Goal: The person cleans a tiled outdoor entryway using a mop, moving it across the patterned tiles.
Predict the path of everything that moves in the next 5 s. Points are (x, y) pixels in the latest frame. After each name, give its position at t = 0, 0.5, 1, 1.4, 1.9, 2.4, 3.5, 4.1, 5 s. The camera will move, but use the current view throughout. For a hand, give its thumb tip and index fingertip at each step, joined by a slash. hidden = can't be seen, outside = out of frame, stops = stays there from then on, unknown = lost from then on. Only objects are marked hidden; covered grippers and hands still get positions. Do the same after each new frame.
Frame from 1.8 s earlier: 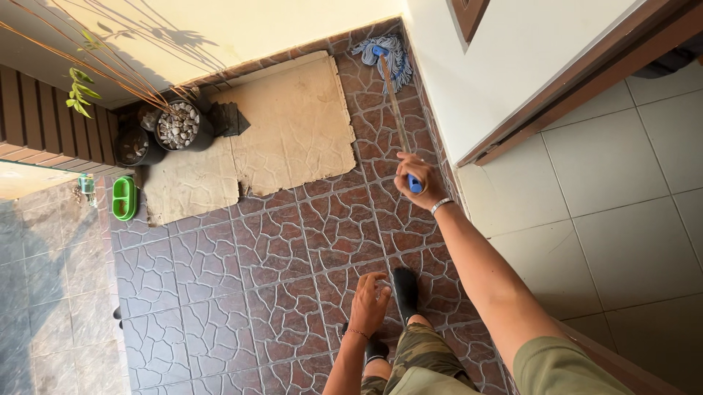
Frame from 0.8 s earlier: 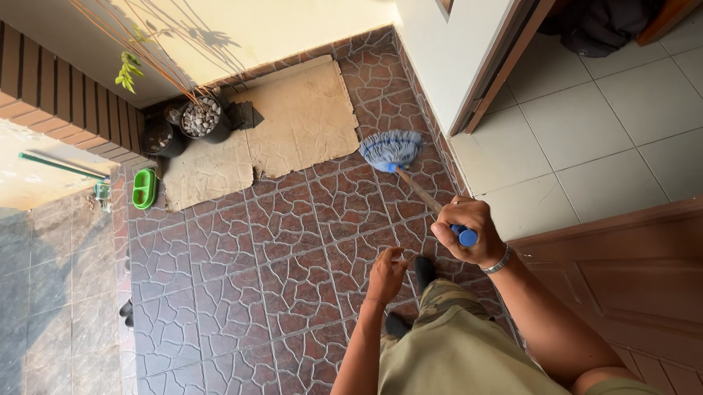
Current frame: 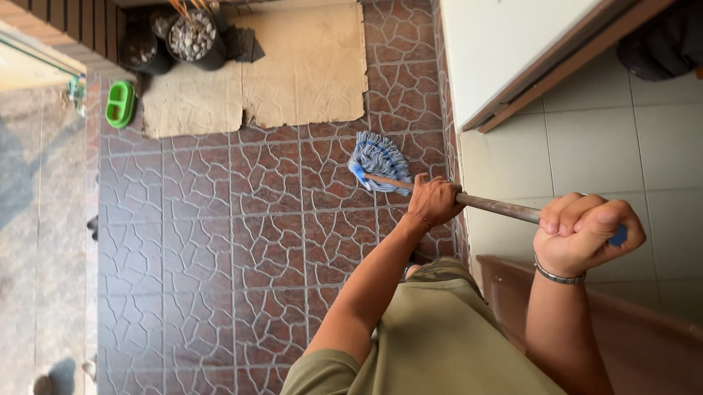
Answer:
blue string mop with long handle: (371, 173) (310, 155) (187, 214) (87, 252) (26, 250) (35, 299) outside outside outside
left hand: (467, 200)/(456, 202) (432, 160)/(423, 167) (315, 188)/(309, 189) (214, 219)/(211, 221) (146, 206)/(146, 211) (105, 210)/(103, 211) outside outside outside
right hand: (609, 211)/(586, 232) (563, 122)/(544, 148) (350, 147)/(359, 165) (172, 229)/(199, 231) (67, 213)/(95, 208) outside/(9, 163) outside outside outside

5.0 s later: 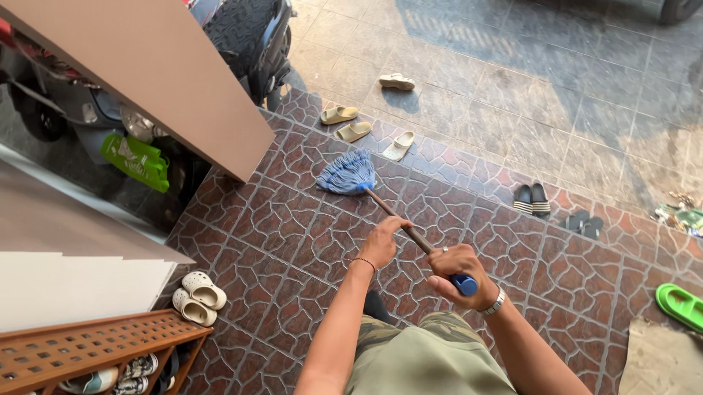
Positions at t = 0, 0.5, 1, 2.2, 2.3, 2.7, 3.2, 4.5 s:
blue string mop with long handle: (358, 184) (397, 293) (426, 387) (402, 179) (406, 184) (433, 300) outside (645, 382)
left hand: (394, 236)/(409, 224) (461, 345)/(440, 340) outside (403, 239)/(398, 236) (410, 250)/(403, 247) (449, 363)/(441, 359) outside outside
right hand: (429, 279)/(456, 282) outside outside (354, 272)/(369, 282) (357, 287)/(374, 298) outside outside outside

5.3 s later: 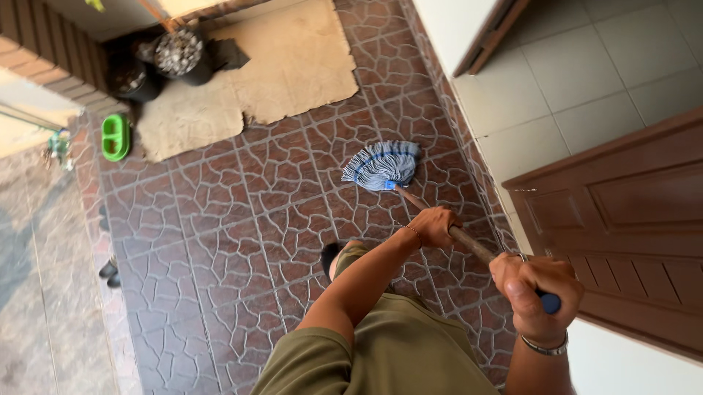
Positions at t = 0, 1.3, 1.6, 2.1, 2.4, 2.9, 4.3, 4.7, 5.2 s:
blue string mop with long handle: (389, 180) outside outside (427, 32) (432, 107) (309, 151) (64, 189) (110, 262) outside
left hand: (452, 236)/(454, 236) (351, 80)/(351, 69) (367, 74)/(365, 54) (496, 115)/(482, 121) (551, 158)/(533, 166) (441, 162)/(432, 167) (149, 131)/(153, 134) (150, 157)/(154, 160) (187, 284)/(192, 288)
right hand: (512, 281)/(533, 305) outside (379, 26)/(391, 35) (574, 68)/(564, 91) outside (579, 93)/(567, 117) (51, 37)/(87, 53) (13, 53)/(54, 65) (71, 248)/(98, 242)

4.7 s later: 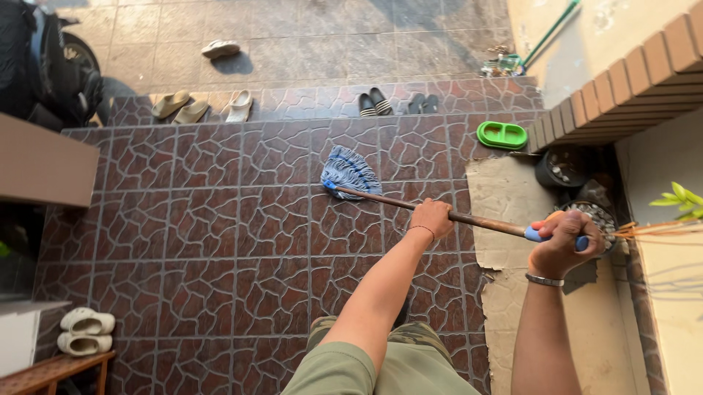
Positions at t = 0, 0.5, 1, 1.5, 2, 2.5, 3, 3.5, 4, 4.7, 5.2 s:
blue string mop with long handle: (341, 185) (185, 218) (20, 234) outside outside outside outside outside outside outside outside
left hand: (450, 220)/(448, 219) (312, 221)/(308, 221) (192, 252)/(170, 243) (162, 294)/(157, 293) (146, 308)/(139, 302) (89, 343)/(92, 347) (69, 266)/(74, 273) (73, 221)/(53, 201) (58, 271)/(34, 239) outside/(1, 365) (77, 260)/(75, 261)
right hand: (576, 211)/(556, 233) (337, 211)/(341, 225) (122, 264)/(134, 264) (71, 222)/(82, 216) (28, 313)/(56, 293) outside outside outside outside outside outside

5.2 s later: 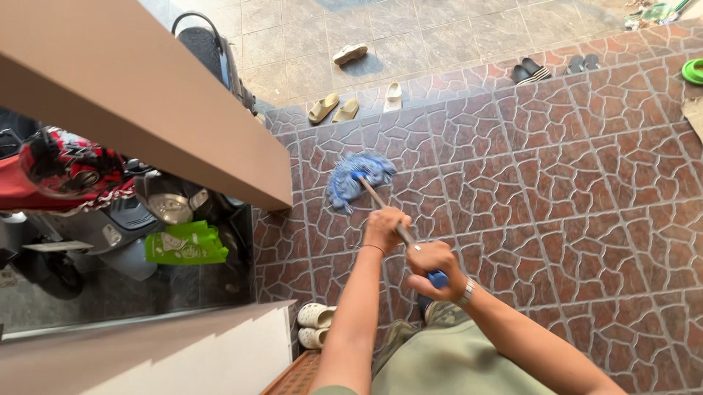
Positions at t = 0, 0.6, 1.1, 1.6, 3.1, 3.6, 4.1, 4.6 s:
blue string mop with long handle: (360, 178) (337, 126) (381, 268) (508, 201) (692, 52) outside outside outside
left hand: (408, 223)/(403, 226) (384, 211)/(382, 193) (433, 331)/(416, 325) (483, 287)/(478, 284) (600, 163)/(607, 157) (620, 151)/(662, 119) outside outside
right hand: (412, 282)/(431, 277) (363, 255)/(383, 255) outside (495, 391)/outside (645, 165)/(655, 181) (683, 130)/outside outside outside

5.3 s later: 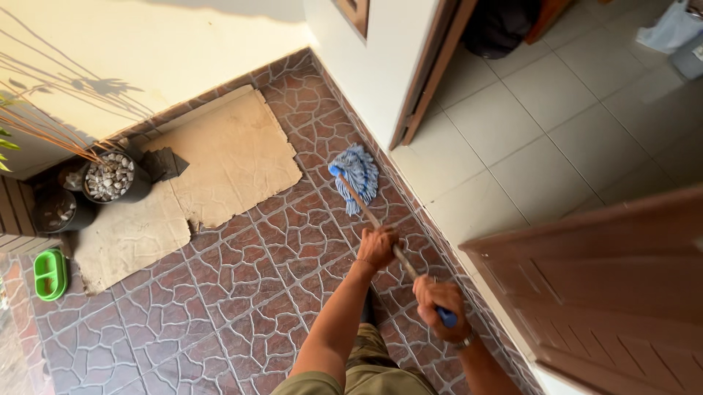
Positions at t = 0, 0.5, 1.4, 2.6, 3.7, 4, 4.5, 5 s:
blue string mop with long handle: (344, 178) (290, 54) (407, 259) (299, 82) (319, 67) (329, 34) (302, 46) (283, 238)
left hand: (401, 243)/(396, 248) (329, 224)/(321, 211) (502, 321)/(489, 307) (346, 236)/(338, 219) (386, 130)/(384, 128) (384, 97)/(377, 98) (376, 72)/(371, 93) (337, 142)/(337, 155)
right hand: (419, 302)/(433, 308) (342, 133)/(346, 137) outside (358, 195)/(369, 192) (389, 65)/(415, 74) (396, 64)/(413, 77) outside/(398, 14) (327, 15)/(339, 43)

